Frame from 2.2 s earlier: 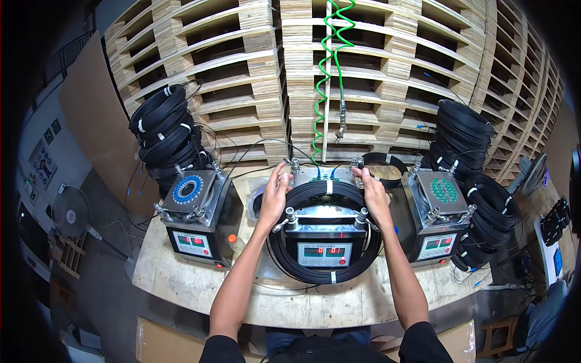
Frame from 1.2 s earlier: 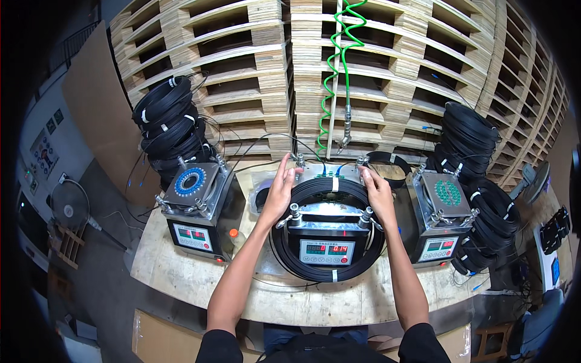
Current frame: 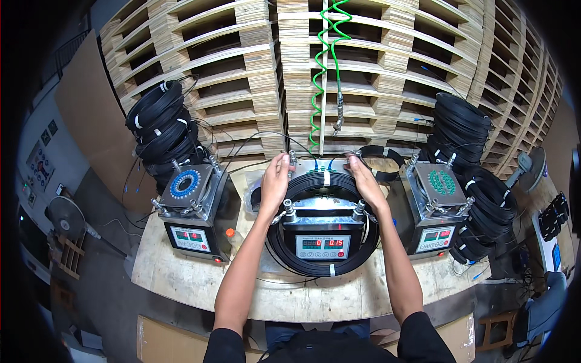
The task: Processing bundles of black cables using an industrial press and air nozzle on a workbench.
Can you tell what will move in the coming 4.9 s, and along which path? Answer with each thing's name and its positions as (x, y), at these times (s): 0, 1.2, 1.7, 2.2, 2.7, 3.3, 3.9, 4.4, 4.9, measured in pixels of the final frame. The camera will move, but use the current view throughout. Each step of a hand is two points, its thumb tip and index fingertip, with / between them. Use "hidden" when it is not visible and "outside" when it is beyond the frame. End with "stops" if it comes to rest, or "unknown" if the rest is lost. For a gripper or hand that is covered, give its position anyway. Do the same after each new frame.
left hand: (289, 156)/(287, 153) (282, 155)/(284, 150) (277, 152)/(289, 152) (276, 154)/(279, 151) (274, 154)/(271, 149) (280, 154)/(271, 147) (285, 157)/(277, 147) (283, 158)/(278, 153) (284, 160)/(283, 155)
right hand: (354, 158)/(346, 156) (360, 159)/(352, 158) (367, 156)/(354, 158) (369, 156)/(353, 158) (370, 155)/(353, 159) (367, 156)/(354, 159) stops

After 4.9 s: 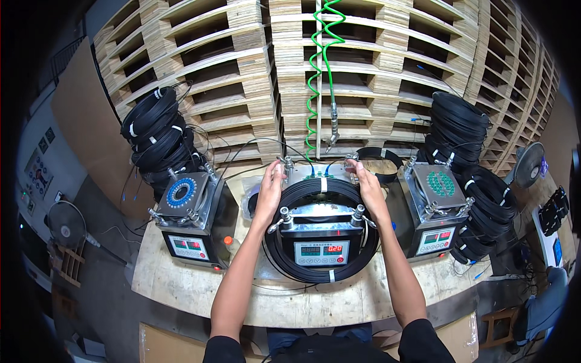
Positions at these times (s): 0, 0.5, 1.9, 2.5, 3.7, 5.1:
right hand: (360, 163)/(348, 163) (356, 164)/(348, 164) (348, 168)/(348, 163) (350, 167)/(346, 162) (355, 164)/(346, 162) (359, 163)/(346, 163)

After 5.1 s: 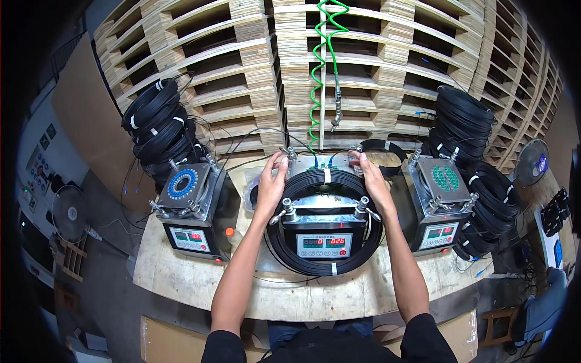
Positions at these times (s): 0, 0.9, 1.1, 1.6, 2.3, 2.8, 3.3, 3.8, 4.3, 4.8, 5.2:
left hand: (287, 161)/(281, 152) (284, 159)/(278, 150) (287, 160)/(283, 150) (285, 159)/(277, 150) (280, 160)/(273, 152) (280, 159)/(272, 148) (283, 158)/(269, 145) (281, 157)/(267, 149) (282, 157)/(272, 150) stops

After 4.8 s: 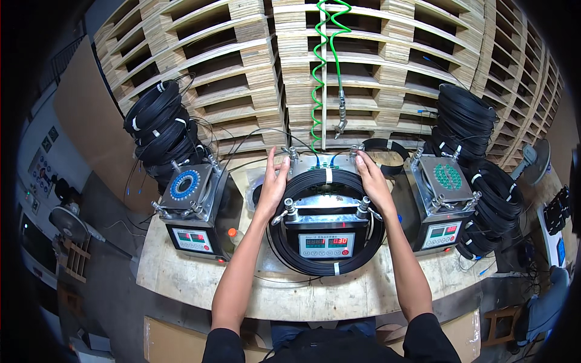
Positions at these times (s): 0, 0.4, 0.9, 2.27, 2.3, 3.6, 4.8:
left hand: (287, 159)/(275, 148) (285, 158)/(275, 150) (285, 159)/(280, 152) (281, 164)/(290, 169) (282, 164)/(291, 168) (282, 141)/(291, 144) (285, 220)/(282, 213)
right hand: (358, 159)/(357, 152) (358, 159)/(356, 152) (355, 171)/(351, 165) (344, 148)/(354, 154) (345, 150)/(355, 152) (385, 160)/(382, 155) (377, 180)/(371, 175)

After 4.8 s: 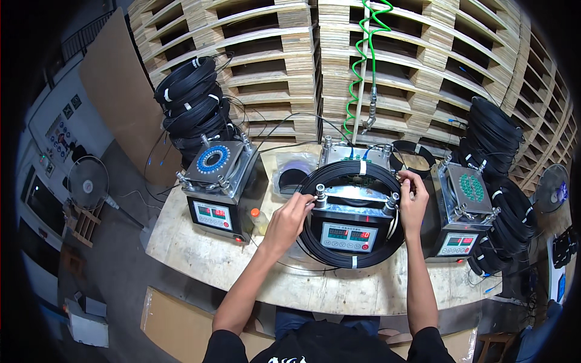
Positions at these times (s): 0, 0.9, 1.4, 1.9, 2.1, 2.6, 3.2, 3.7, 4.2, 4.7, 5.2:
left hand: (314, 206)/(311, 199) (345, 203)/(334, 198) (329, 197)/(310, 170) (326, 195)/(314, 169) (327, 195)/(315, 170) (323, 192)/(316, 168) (330, 171)/(326, 156) (351, 160)/(349, 154) (348, 155)/(346, 150) (363, 131)/(359, 123) (341, 139)/(347, 125)
right hand: (407, 180)/(402, 175) (410, 194)/(412, 202) (402, 213)/(411, 207) (379, 217)/(385, 215) (371, 215)/(378, 210) (365, 154)/(369, 143) (369, 156)/(372, 152) (370, 161)/(376, 155) (368, 161)/(375, 155) (367, 137)/(374, 128) (401, 146)/(388, 130)

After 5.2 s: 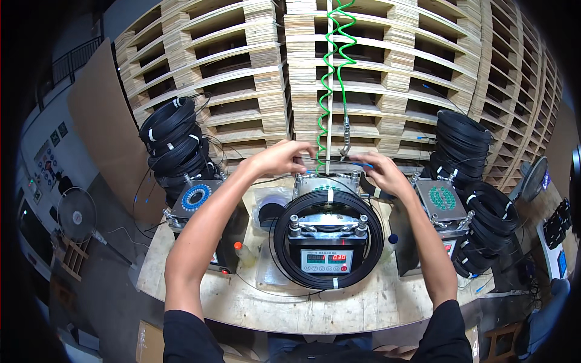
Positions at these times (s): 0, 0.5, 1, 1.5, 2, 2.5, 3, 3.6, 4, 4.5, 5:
coiled black cable bundle: (328, 239) (329, 240) (328, 239) (329, 234) (320, 312) (319, 326) stops
square metal fixture plate with green connectors: (327, 192) (327, 192) (327, 192) (327, 192) (327, 192) (327, 192) (327, 192) (328, 199) (322, 175) (308, 174) (300, 166)
left hand: (309, 171)/(314, 158) (297, 196)/(304, 187) (303, 207)/(306, 192) (300, 189)/(304, 174) (294, 273)/(298, 261) (298, 294)/(298, 288) (298, 296)/(295, 286) (304, 208)/(298, 196) (301, 198)/(303, 181) (299, 197)/(296, 200) (294, 194)/(294, 197)
right hand: (366, 171)/(352, 158) (383, 221)/(374, 206) (372, 216)/(373, 206) (377, 202)/(377, 193) (365, 284)/(368, 275) (355, 299)/(356, 295) (356, 293)/(359, 289) (348, 185)/(351, 192) (352, 154)/(354, 161) (319, 142)/(321, 156) (303, 137)/(316, 142)

